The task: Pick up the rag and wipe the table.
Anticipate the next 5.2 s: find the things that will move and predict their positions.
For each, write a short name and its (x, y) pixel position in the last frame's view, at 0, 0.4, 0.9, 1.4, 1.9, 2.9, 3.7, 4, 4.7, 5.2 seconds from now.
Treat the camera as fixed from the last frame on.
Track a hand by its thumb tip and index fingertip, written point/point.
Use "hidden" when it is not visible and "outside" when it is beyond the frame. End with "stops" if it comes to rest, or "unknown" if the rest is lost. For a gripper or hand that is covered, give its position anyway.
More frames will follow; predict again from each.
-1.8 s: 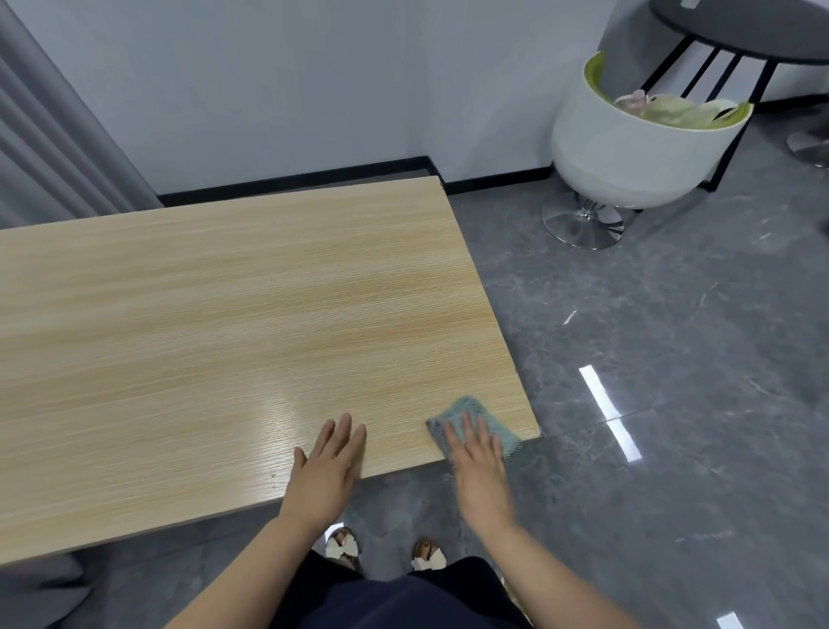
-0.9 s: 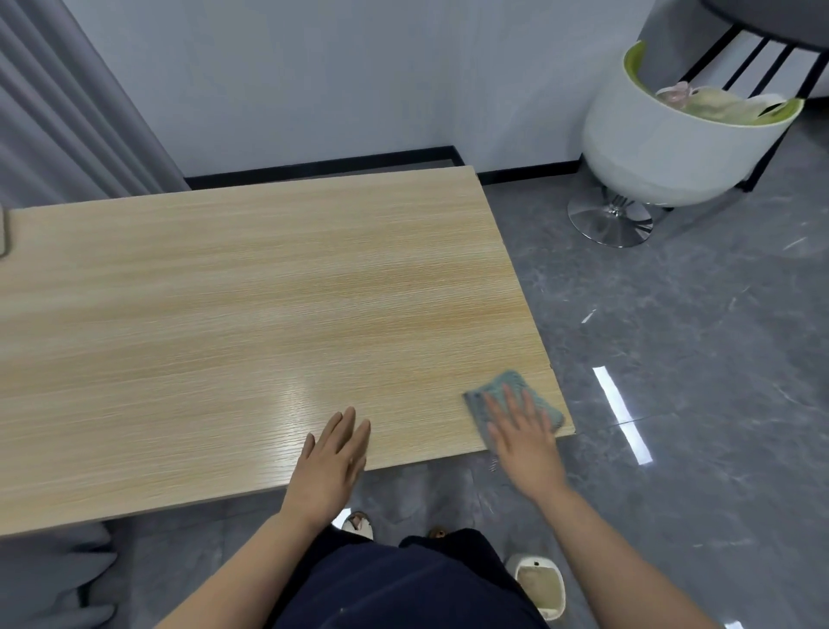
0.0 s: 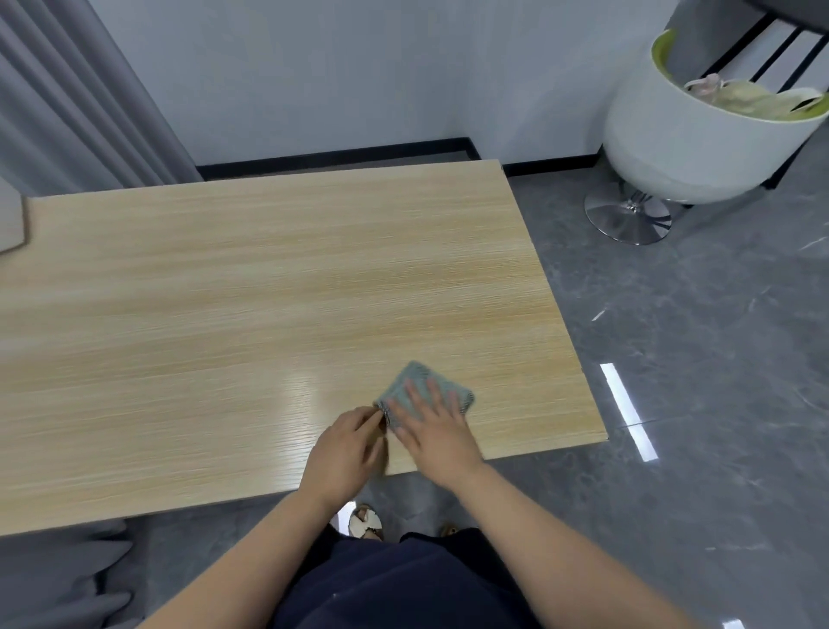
blue-green and gray rag: (424, 398) (514, 362) (506, 338) (468, 322) (422, 316) (439, 192) (433, 173) (450, 172) (443, 187) (419, 181)
left hand: (380, 440)/(384, 416) (378, 407)/(374, 368) (373, 409)/(373, 370) (371, 417)/(371, 383) (378, 351)/(376, 337) (376, 213)/(370, 193) (379, 213)/(372, 194) (378, 213)/(372, 194) (378, 213)/(371, 194) (341, 212)/(336, 188)
right hand: (400, 424)/(390, 388) (486, 367)/(495, 339) (482, 346)/(487, 319) (449, 337)/(446, 311) (408, 331)/(397, 311) (417, 197)/(419, 180) (410, 174)/(415, 159) (426, 173)/(431, 158) (417, 188)/(424, 172) (395, 183)/(401, 166)

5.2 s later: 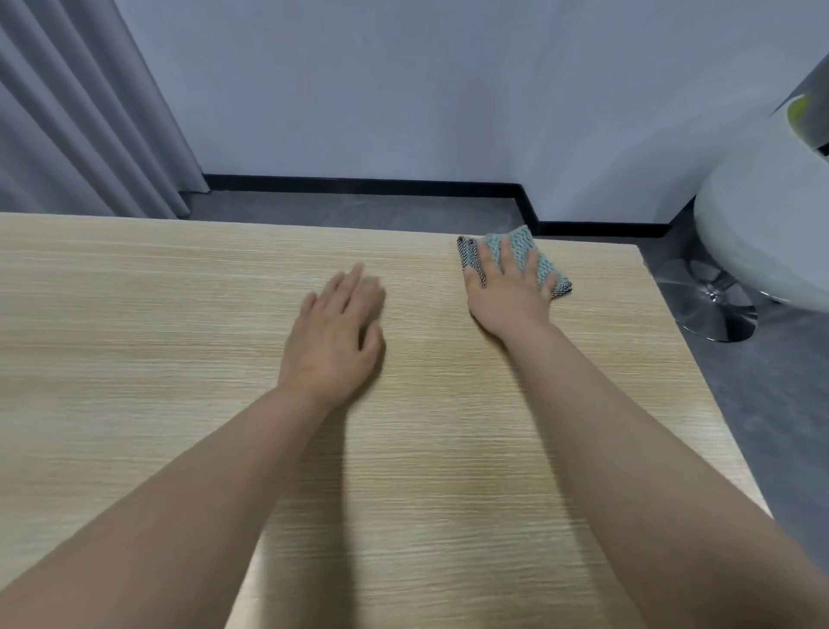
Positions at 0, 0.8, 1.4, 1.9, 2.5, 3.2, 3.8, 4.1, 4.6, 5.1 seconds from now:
blue-green and gray rag: (512, 267) (410, 244) (419, 258) (389, 277) (399, 289) (452, 299) (455, 328) (333, 393) (345, 396) (351, 394)
left hand: (377, 313)/(374, 267) (294, 313)/(289, 270) (296, 313)/(288, 267) (294, 312)/(287, 267) (293, 313)/(288, 267) (293, 313)/(289, 271) (285, 329)/(300, 293) (261, 406)/(276, 346) stops
right hand: (472, 266)/(484, 237) (367, 254)/(378, 222) (377, 257)/(400, 229) (359, 282)/(370, 244) (370, 296)/(379, 256) (419, 298)/(436, 265) (416, 327)/(437, 290) (298, 422)/(303, 356) (301, 423)/(319, 356) (305, 412)/(323, 350)

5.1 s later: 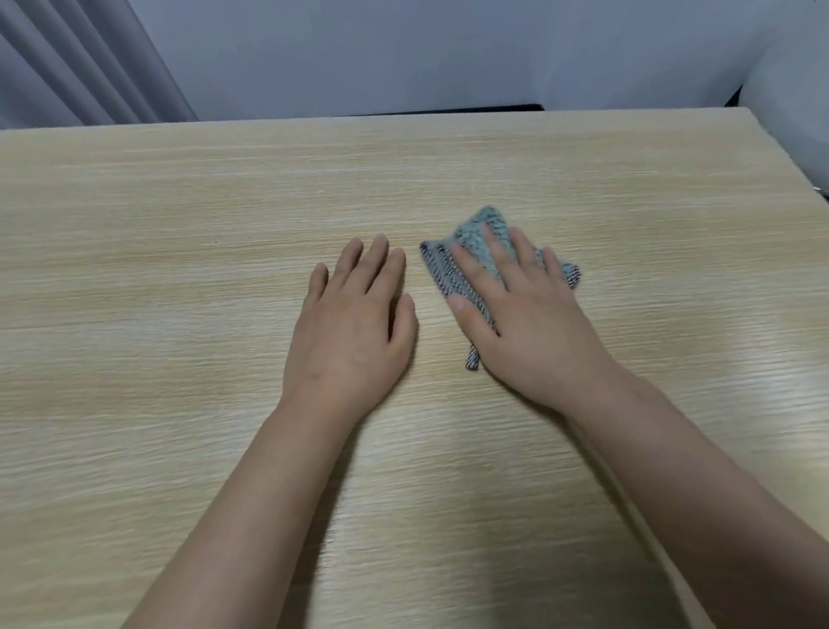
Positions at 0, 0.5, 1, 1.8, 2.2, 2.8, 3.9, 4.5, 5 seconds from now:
blue-green and gray rag: (495, 267) (495, 285) (475, 318) (562, 313) (526, 477) (568, 410) (596, 448) (662, 553) outside
left hand: (407, 286)/(397, 236) (403, 290)/(395, 239) (397, 289)/(395, 240) (400, 299)/(396, 252) (428, 460)/(415, 360) (427, 448)/(412, 359) (417, 444)/(414, 376) (396, 625)/(392, 520) (393, 623)/(390, 517)
right hand: (450, 290)/(451, 228) (450, 307)/(451, 244) (426, 343)/(427, 270) (523, 332)/(516, 273) (498, 520)/(465, 427) (532, 441)/(516, 361) (553, 476)/(543, 395) (598, 577)/(600, 474) outside/(608, 552)

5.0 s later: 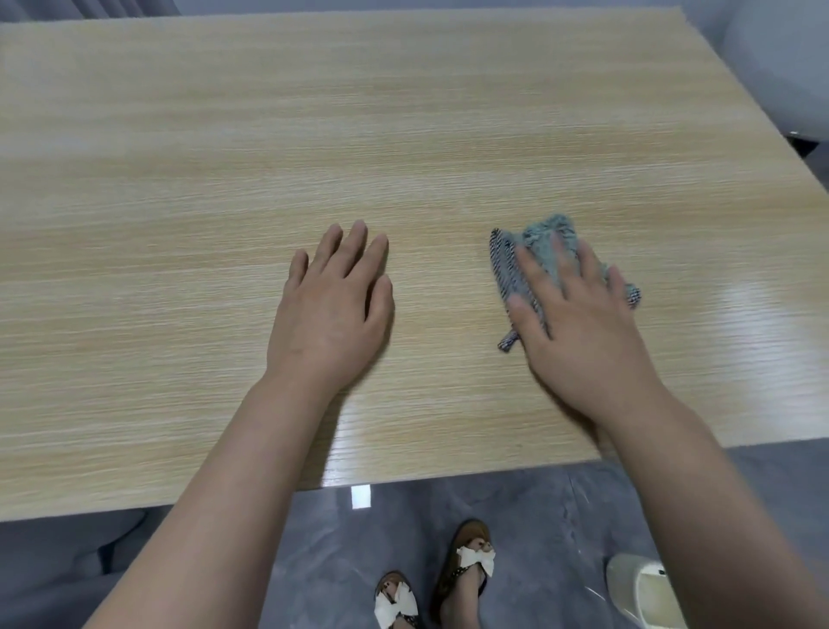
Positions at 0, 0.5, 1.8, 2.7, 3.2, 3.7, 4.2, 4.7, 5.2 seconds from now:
blue-green and gray rag: (557, 276) (555, 316) (548, 382) (438, 396) (453, 386) (465, 366) (489, 354) (410, 327) (318, 271)
left hand: (382, 270)/(380, 223) (382, 272)/(379, 225) (299, 357)/(288, 301) (265, 432)/(269, 360) (240, 441)/(252, 360) (213, 447)/(218, 363) (199, 458)/(215, 375) (171, 438)/(205, 381) (202, 384)/(218, 343)
right hand: (515, 289)/(522, 234) (510, 334)/(516, 270) (503, 418)/(499, 333) (377, 427)/(399, 350) (380, 456)/(414, 359) (389, 378)/(441, 315) (434, 366)/(468, 307) (360, 353)/(383, 283) (279, 290)/(297, 276)

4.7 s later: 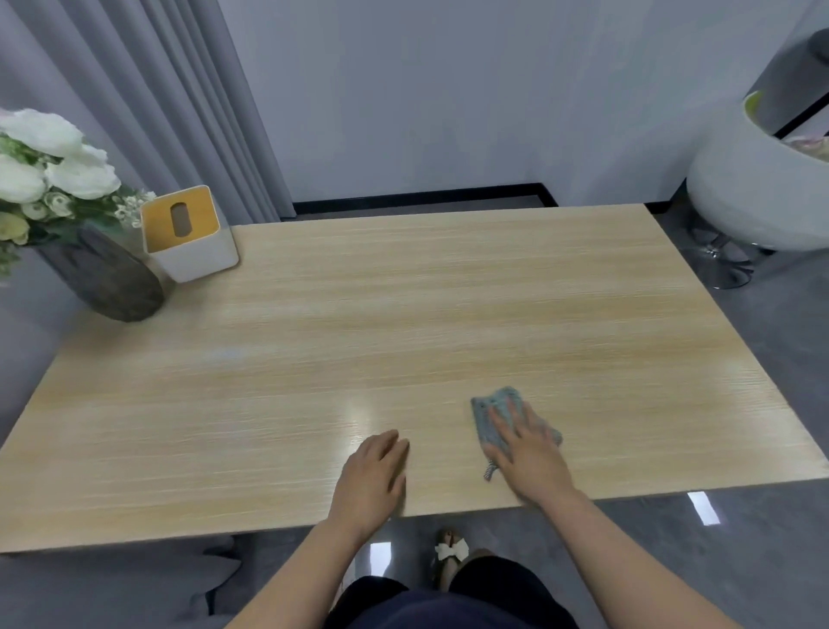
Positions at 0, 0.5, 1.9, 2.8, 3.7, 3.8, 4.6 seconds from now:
blue-green and gray rag: (512, 424) (456, 391) (507, 339) (463, 310) (423, 307) (425, 304) (484, 269)
left hand: (399, 484)/(403, 453) (404, 454)/(395, 430) (393, 405)/(390, 370) (395, 338)/(390, 309) (393, 331)/(392, 308) (390, 322)/(391, 305) (385, 303)/(387, 281)
right hand: (487, 438)/(493, 398) (444, 405)/(438, 391) (487, 345)/(492, 316) (452, 316)/(446, 294) (423, 328)/(405, 288) (423, 320)/(407, 289) (469, 274)/(475, 252)

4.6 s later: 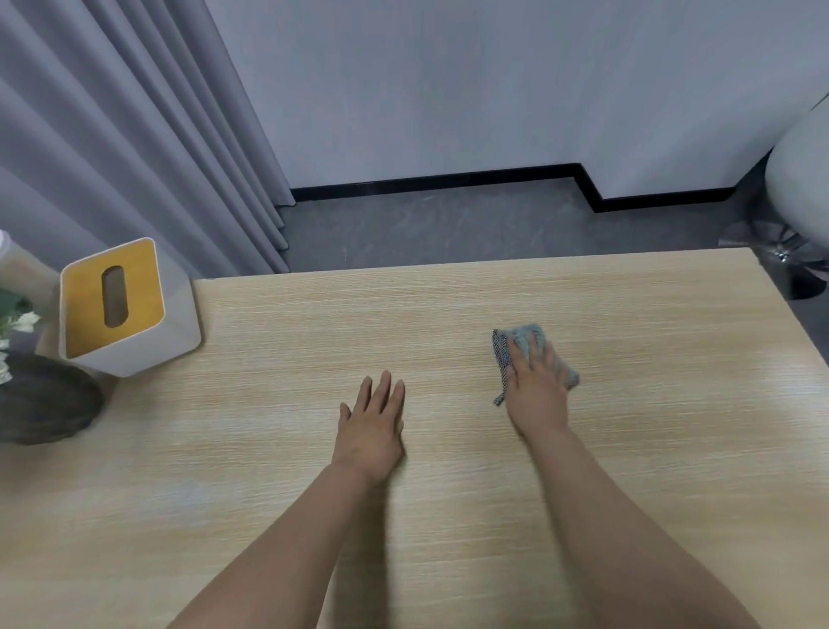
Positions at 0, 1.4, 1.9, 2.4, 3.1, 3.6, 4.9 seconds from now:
blue-green and gray rag: (532, 361) (463, 315) (450, 281) (419, 287) (402, 284) (354, 288) (441, 339)
left hand: (396, 415)/(398, 377) (394, 363)/(385, 329) (393, 361)/(387, 330) (359, 348)/(354, 320) (316, 359)/(312, 330) stops
right hand: (511, 368)/(519, 333) (447, 320)/(444, 293) (432, 290)/(431, 266) (400, 297)/(394, 273) (378, 292)/(382, 265) (331, 300)/(331, 274) (418, 343)/(430, 314)

